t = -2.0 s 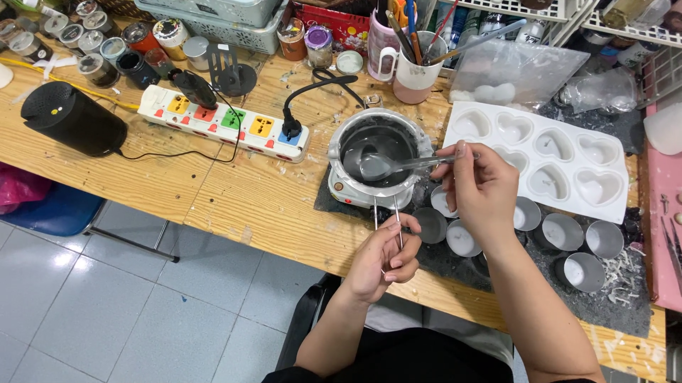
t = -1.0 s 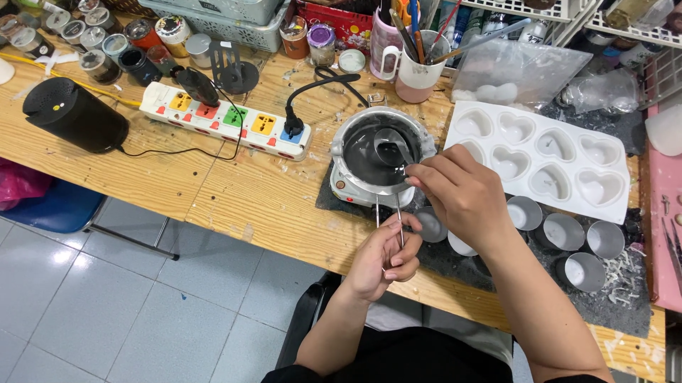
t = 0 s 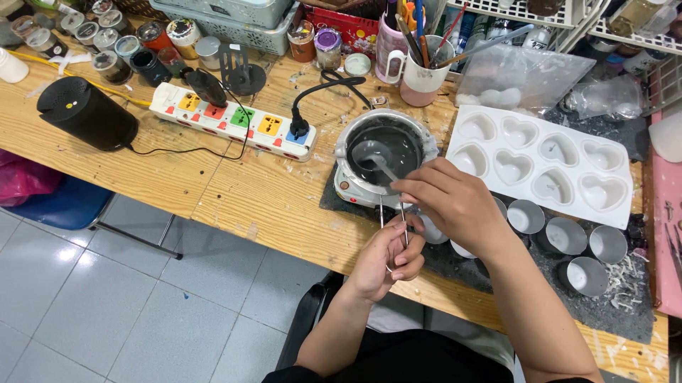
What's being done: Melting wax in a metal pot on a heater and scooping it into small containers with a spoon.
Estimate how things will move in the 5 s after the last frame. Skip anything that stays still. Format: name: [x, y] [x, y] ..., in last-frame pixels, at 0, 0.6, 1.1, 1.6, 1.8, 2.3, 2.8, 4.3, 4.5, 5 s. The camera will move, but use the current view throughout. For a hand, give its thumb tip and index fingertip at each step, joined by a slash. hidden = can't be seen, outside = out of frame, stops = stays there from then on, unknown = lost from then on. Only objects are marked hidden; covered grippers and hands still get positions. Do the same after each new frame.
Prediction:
metal spoon: [387, 170] [390, 171] [406, 162] [416, 158] [422, 160] [433, 160] [421, 160] [401, 170] [415, 158] [407, 172]
small metal cup: [370, 156] [374, 156] [387, 150] [390, 159] [387, 157] [384, 163] [379, 161] [381, 159] [395, 146] [388, 160]
right hand: [407, 201]/[398, 185] [414, 204]/[400, 184] [419, 191]/[416, 176] [438, 167]/[432, 165] [453, 153]/[442, 156] [473, 145]/[455, 154] [463, 157]/[451, 158] [417, 202]/[414, 184] [424, 190]/[425, 176] [425, 208]/[423, 189]

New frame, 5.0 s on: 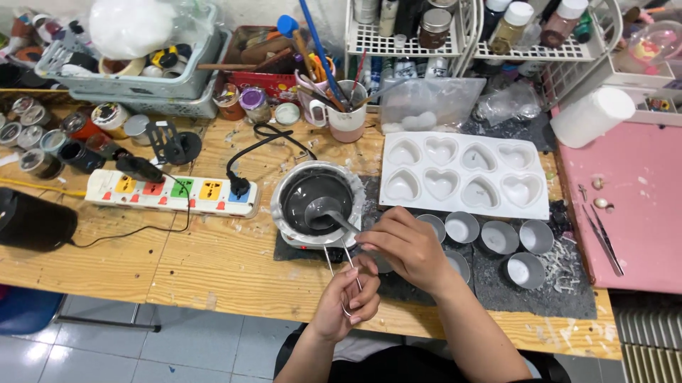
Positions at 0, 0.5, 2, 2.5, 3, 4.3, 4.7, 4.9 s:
metal spoon: [342, 221] [335, 222] [348, 215] [339, 220] [334, 224] [354, 207] [357, 208] [357, 213]
small metal cup: [322, 214] [314, 211] [328, 202] [317, 215] [310, 214] [325, 197] [326, 206] [323, 214]
right hand: [367, 250]/[360, 235] [360, 253]/[352, 235] [364, 248]/[359, 234] [367, 247]/[360, 234] [363, 249]/[354, 235] [370, 223]/[365, 217] [376, 216]/[371, 214] [386, 205]/[378, 209]

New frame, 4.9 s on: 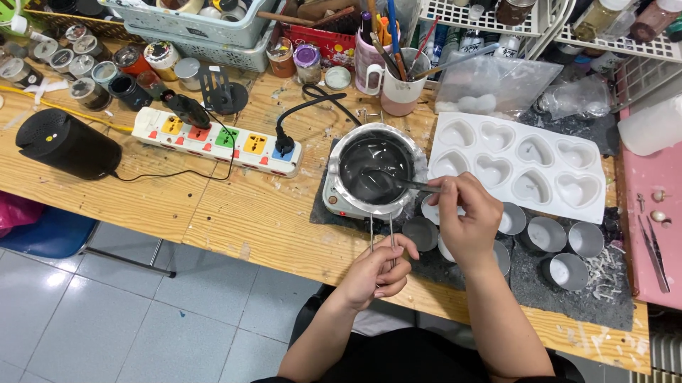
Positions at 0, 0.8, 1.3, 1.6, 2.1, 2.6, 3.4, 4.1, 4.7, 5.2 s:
metal spoon: [410, 185] [427, 178] [419, 165] [412, 170] [415, 165] [404, 177] [413, 178] [415, 175] [400, 189] [386, 177]
small metal cup: [374, 181] [374, 178] [369, 181] [369, 179] [373, 176] [380, 176] [363, 181] [375, 178] [386, 179] [365, 165]
right hand: [443, 180]/[432, 184] [472, 175]/[455, 176] [449, 177]/[444, 177] [430, 171]/[425, 170] [475, 168]/[458, 169] [423, 191]/[422, 189] [457, 163]/[440, 172] [468, 173]/[452, 176] [409, 220]/[411, 209] [409, 208]/[406, 195]

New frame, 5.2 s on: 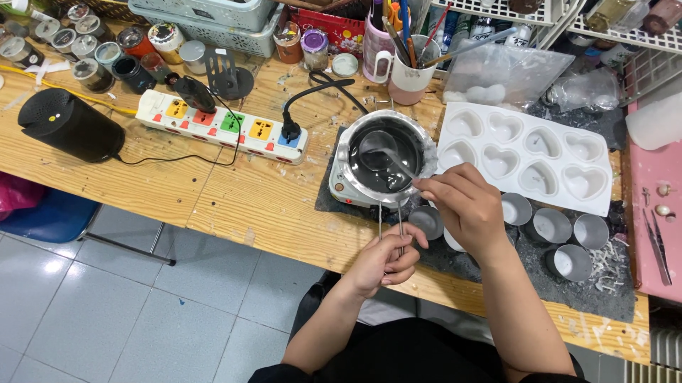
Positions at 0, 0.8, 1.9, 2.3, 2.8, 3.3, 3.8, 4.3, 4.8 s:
metal spoon: [399, 163] [413, 159] [415, 175] [422, 163] [413, 179] [422, 160] [428, 168] [422, 164] [411, 168]
small metal cup: [377, 150] [386, 149] [374, 166] [386, 168] [389, 172] [394, 164] [387, 168] [376, 166] [385, 164]
left hand: [405, 236]/[420, 245] [407, 240]/[420, 248] [393, 228]/[411, 235] stops
right hand: [420, 194]/[418, 181] [432, 183]/[432, 174] [426, 191]/[427, 182] [442, 164]/[435, 162] [441, 197]/[440, 190] [441, 184]/[443, 177] [463, 157]/[450, 162] [461, 165]/[449, 168] [424, 182]/[422, 178]

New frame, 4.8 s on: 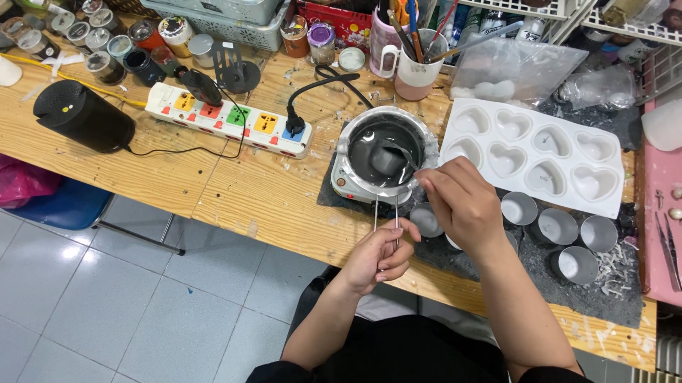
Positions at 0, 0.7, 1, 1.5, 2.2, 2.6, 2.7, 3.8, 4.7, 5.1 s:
metal spoon: [411, 164] [427, 160] [425, 162] [445, 155] [426, 168] [422, 157] [426, 154] [416, 173] stops
metal tweezers: [668, 252] [668, 252] [668, 252] [668, 252] [668, 252] [668, 252] [668, 252] [668, 252] outside [643, 206]
small metal cup: [386, 160] [377, 162] [378, 167] [374, 150] [391, 144] [383, 141] [384, 141] [372, 141] stops
white wax disc: hidden [373, 171] [373, 174] [401, 168] [373, 170] stops
left hand: [397, 229]/[413, 238] [398, 229]/[413, 239] [399, 229]/[414, 239] [398, 230]/[413, 240] [399, 227]/[415, 239] [396, 224]/[412, 235] [396, 223]/[412, 234] [391, 220]/[406, 230] [384, 219]/[400, 229] [390, 226]/[409, 239]
right hand: [424, 179]/[422, 175] [478, 145]/[459, 154] [473, 144]/[453, 154] [503, 142]/[483, 150] [439, 171]/[437, 170] [455, 170]/[450, 165] [459, 170]/[454, 165] [463, 204]/[478, 177] outside [638, 208]/[636, 206]

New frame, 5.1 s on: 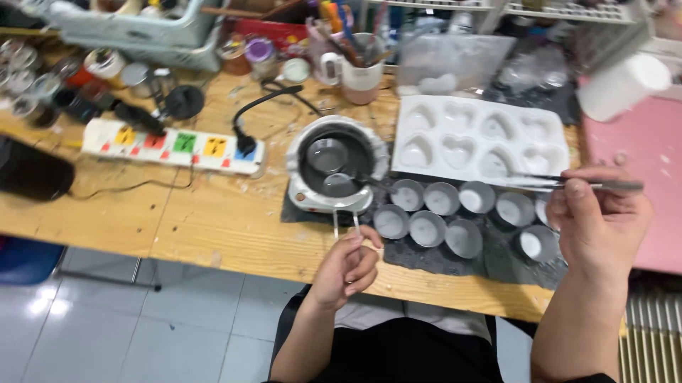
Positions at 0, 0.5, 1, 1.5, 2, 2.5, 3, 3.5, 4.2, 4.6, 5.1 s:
metal tweezers: [581, 183] [374, 150] [369, 118] [365, 119] [359, 132] [376, 152] [369, 178] [368, 189] [374, 193] stops
small metal cup: [327, 155] [327, 155] [327, 155] [327, 155] [322, 156] [346, 147] [342, 165] [341, 172] [345, 172] [345, 171] [344, 165]
left hand: [356, 236]/[375, 246] [353, 238]/[373, 249] [351, 236]/[372, 247] [355, 234]/[375, 243] [355, 231]/[376, 242] [354, 232]/[374, 243] [354, 231]/[374, 242] [354, 230]/[373, 240] [354, 230]/[373, 239] [353, 225]/[372, 237] [351, 219]/[369, 231]
right hand: [575, 186]/[573, 185] [365, 163]/[361, 151] [354, 127]/[354, 115] [353, 126]/[359, 116] [345, 145]/[339, 124] [403, 172]/[377, 169] [407, 201]/[387, 209] [403, 218]/[390, 222] [399, 218]/[390, 225] [400, 221]/[385, 227] [396, 215]/[385, 220]

